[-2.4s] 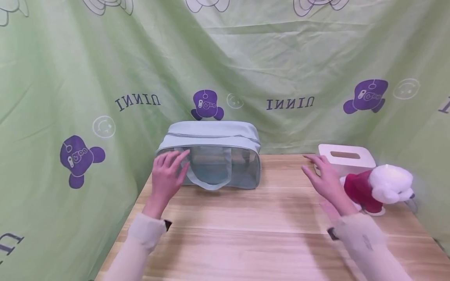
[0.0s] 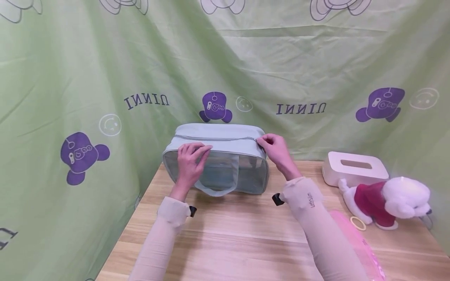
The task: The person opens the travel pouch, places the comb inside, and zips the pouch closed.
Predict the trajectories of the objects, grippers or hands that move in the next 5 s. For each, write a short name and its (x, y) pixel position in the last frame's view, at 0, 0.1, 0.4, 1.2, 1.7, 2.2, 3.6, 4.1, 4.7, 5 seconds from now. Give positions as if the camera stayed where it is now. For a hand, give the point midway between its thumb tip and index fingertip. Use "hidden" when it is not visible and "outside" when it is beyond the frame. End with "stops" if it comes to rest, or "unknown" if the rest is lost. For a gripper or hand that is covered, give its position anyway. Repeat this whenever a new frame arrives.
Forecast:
left hand: (210, 149) (210, 150) (210, 150) (210, 146) (216, 136) (217, 141) (171, 134) (172, 134) (198, 140) (207, 142)
right hand: (258, 141) (250, 138) (236, 135) (224, 137) (236, 152) stops

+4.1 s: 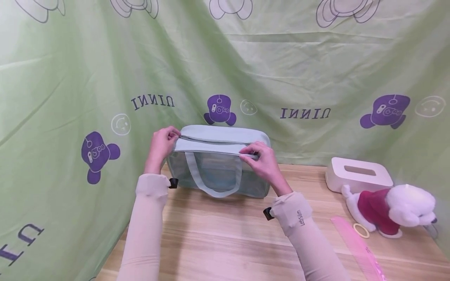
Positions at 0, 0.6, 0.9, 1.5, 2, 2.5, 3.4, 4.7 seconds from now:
left hand: (177, 135) (203, 142) (211, 143) (212, 138) stops
right hand: (240, 155) (241, 155) (241, 156) (241, 157) (244, 156) (284, 163) (358, 215) (362, 252)

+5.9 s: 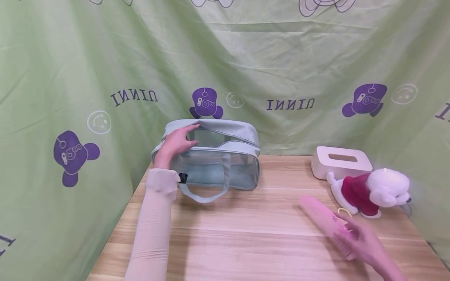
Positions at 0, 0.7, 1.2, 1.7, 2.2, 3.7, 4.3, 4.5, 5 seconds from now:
pink plastic comb: (328, 225) (318, 196) (287, 163) (245, 138) (230, 137) (216, 178) stops
right hand: (338, 225) (326, 200) (296, 167) (255, 139) (240, 129) (226, 132) (240, 141) (243, 148) (242, 153)

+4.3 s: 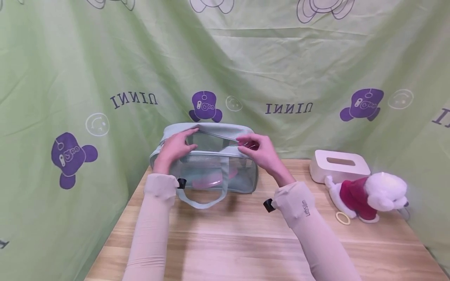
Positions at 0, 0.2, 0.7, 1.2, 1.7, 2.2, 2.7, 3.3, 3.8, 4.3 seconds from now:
left hand: (197, 137) (197, 137) (197, 137) (193, 135) (166, 134) (161, 136) (163, 139) (166, 135) stops
right hand: (238, 144) (241, 150) (240, 156) stops

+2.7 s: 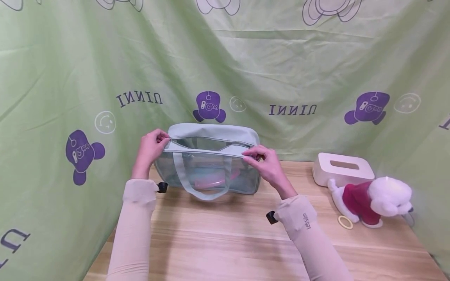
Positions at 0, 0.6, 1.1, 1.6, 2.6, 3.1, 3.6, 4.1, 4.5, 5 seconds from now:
left hand: (167, 138) (170, 134) (169, 132) (172, 133) (170, 133) (170, 133) (178, 133) (197, 132) (213, 133) (216, 133)
right hand: (243, 157) (244, 157) (244, 157) (243, 155) (244, 145) (246, 145) (247, 144) (247, 145) (247, 144) (251, 144)

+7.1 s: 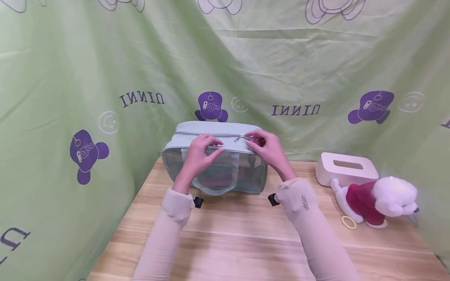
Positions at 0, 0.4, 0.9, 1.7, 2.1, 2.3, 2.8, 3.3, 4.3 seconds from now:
right hand: (246, 140) (236, 145) (239, 147) (246, 142) (256, 140) (265, 142) (274, 157) (271, 162) (269, 159)

